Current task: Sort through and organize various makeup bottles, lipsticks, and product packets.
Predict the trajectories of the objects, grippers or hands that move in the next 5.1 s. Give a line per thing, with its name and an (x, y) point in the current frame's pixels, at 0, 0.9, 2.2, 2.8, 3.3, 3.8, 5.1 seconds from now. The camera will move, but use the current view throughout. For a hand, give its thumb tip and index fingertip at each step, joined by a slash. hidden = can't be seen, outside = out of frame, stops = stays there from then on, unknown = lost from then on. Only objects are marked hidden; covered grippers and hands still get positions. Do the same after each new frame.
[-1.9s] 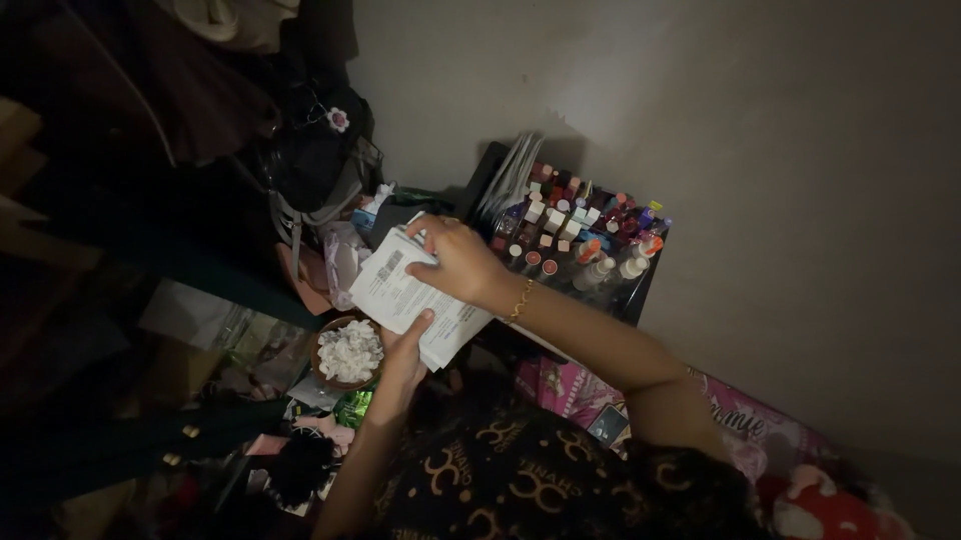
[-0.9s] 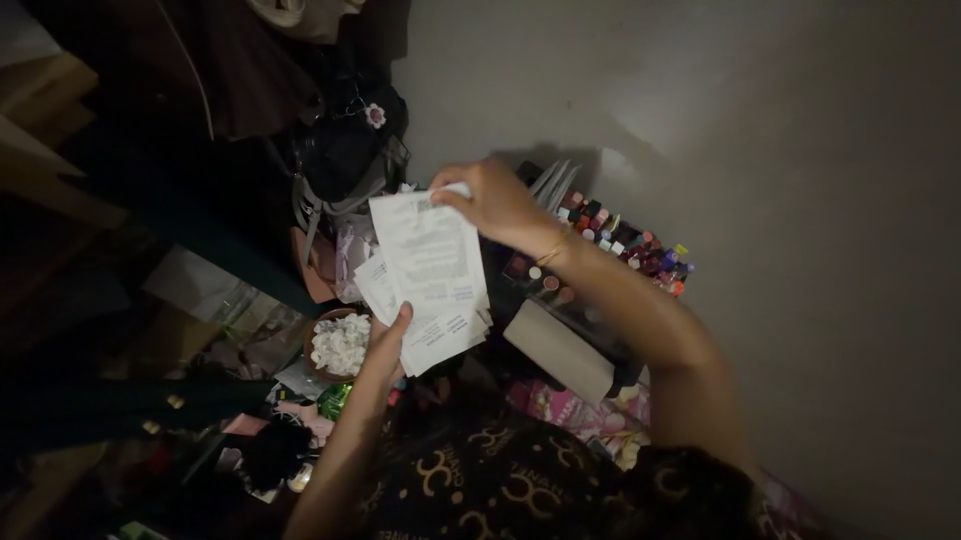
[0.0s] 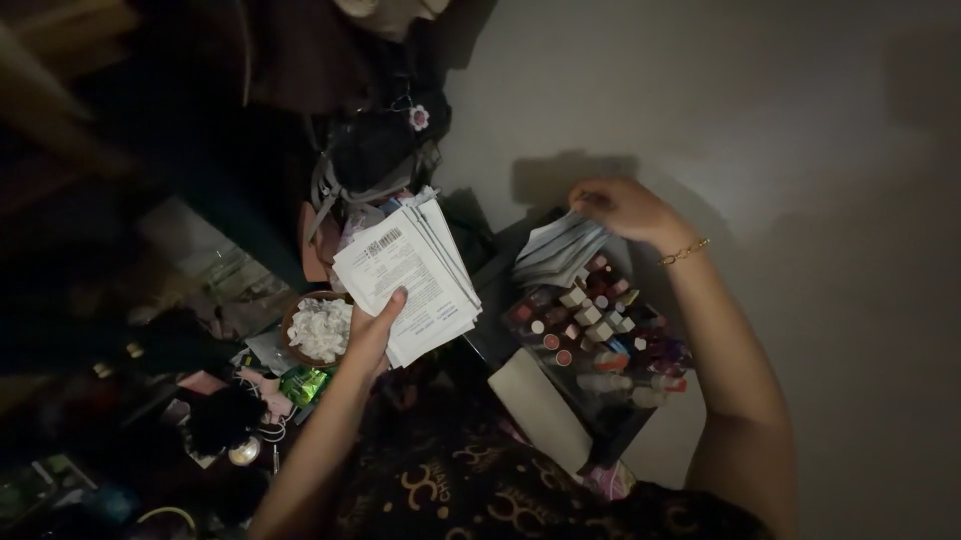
stack of white product packets: (410, 279) (424, 262) (398, 258) (404, 251) (415, 252) (419, 261) (402, 262)
white sheet mask packet: (405, 285) (417, 267) (476, 235) (529, 236) hidden hidden hidden
white sheet mask packet: hidden hidden (397, 256) (398, 256) (409, 256) (427, 261) (533, 232)
left hand: (401, 292)/(397, 269) (420, 273)/(416, 251) (392, 258)/(395, 242) (389, 254)/(385, 233) (392, 254)/(394, 237) (408, 261)/(404, 241) (387, 263)/(385, 244)
right hand: (576, 206)/(571, 204) (520, 219)/(521, 216) (504, 160)/(502, 170) (564, 183)/(560, 188) (550, 216)/(546, 209) (424, 222)/(409, 187) (552, 209)/(538, 200)

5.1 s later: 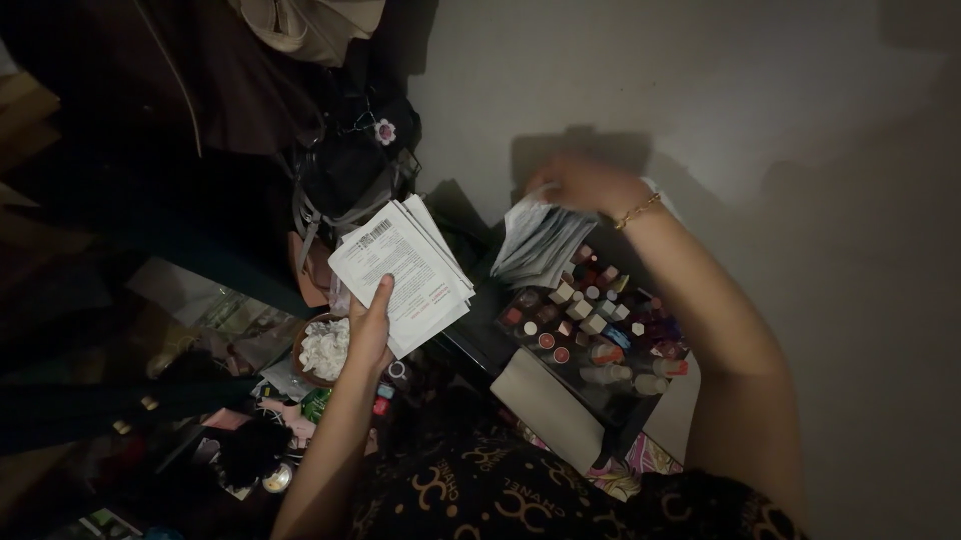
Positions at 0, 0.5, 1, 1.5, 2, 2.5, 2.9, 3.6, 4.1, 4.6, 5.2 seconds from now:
stack of white product packets: (402, 276) (422, 274) (435, 283) (417, 278) (409, 272) (411, 271) (415, 271) (419, 268) (414, 278) (402, 287) (396, 272)
white sheet mask packet: (398, 280) (419, 280) (446, 277) (478, 241) (509, 216) (530, 224) (524, 224) hidden hidden hidden hidden
white sheet mask packet: hidden hidden hidden (412, 278) (405, 272) (408, 273) (410, 274) (417, 270) (423, 271) (423, 206) (491, 200)
left hand: (387, 279)/(383, 261) (392, 281)/(399, 266) (425, 281)/(414, 258) (399, 276)/(397, 260) (387, 274)/(393, 259) (387, 273)/(388, 256) (390, 273)/(390, 257) (386, 278)/(392, 262) (394, 278)/(394, 261) (378, 276)/(374, 263) (372, 275)/(366, 257)
right hand: (541, 201)/(526, 195) (542, 224)/(509, 220) (431, 229)/(423, 207) (486, 181)/(492, 180) (551, 159)/(552, 158) (562, 179)/(560, 178) (553, 189)/(548, 188) (545, 200)/(531, 193) (424, 209)/(423, 194) (463, 160)/(457, 159) (514, 152)/(507, 152)

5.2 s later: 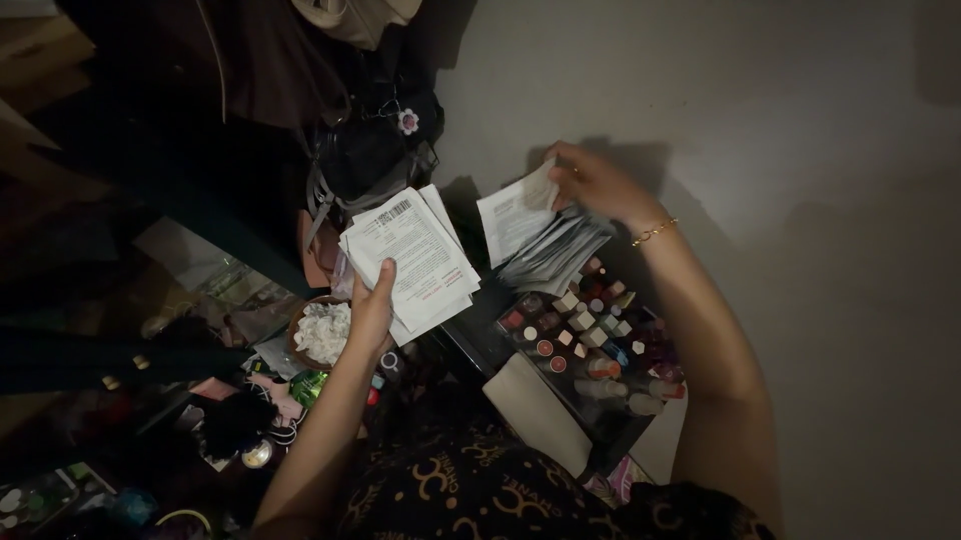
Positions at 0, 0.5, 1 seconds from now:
white sheet mask packet: (518, 212) (536, 231) hidden
right hand: (551, 170)/(543, 169) (547, 190)/(549, 195) (529, 222)/(517, 225)

